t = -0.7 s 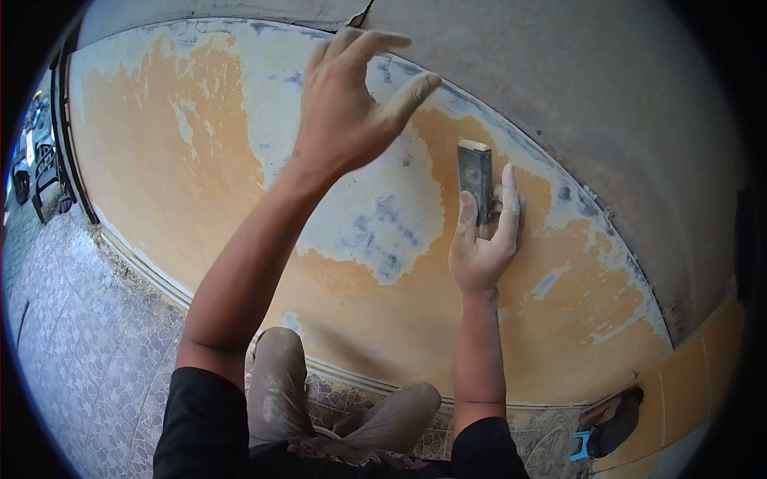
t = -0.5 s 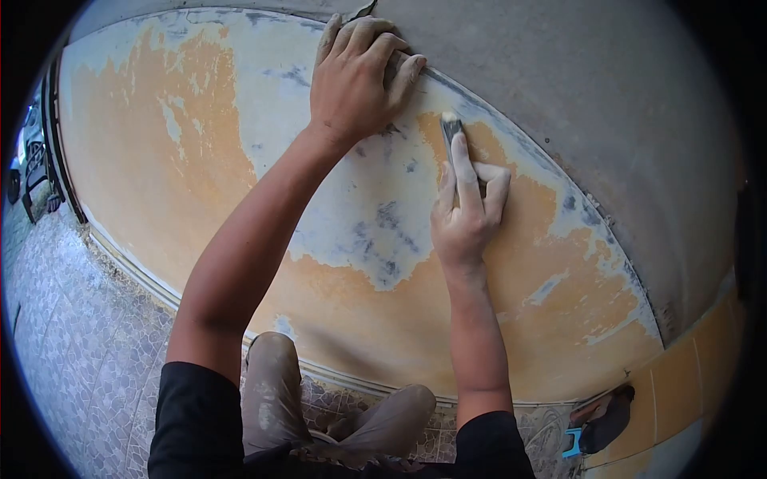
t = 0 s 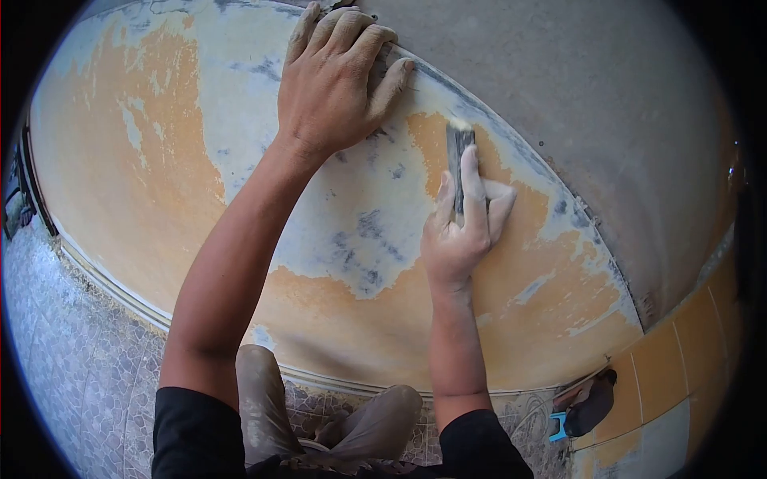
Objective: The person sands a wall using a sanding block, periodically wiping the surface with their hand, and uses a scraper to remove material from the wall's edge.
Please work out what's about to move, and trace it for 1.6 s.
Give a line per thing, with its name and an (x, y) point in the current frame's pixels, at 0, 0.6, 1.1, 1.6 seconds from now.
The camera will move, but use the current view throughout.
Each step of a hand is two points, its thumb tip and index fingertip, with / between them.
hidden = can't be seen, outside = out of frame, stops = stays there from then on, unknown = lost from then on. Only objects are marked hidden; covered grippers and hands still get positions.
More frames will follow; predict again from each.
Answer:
gray sanding block: (461, 165) (463, 103) (484, 123) (481, 122)
left hand: (403, 65)/(386, 39) (403, 65)/(390, 37) (406, 65)/(391, 38) (416, 82)/(429, 60)
right hand: (451, 172)/(477, 144) (456, 122)/(481, 85) (470, 133)/(499, 100) (467, 133)/(503, 104)

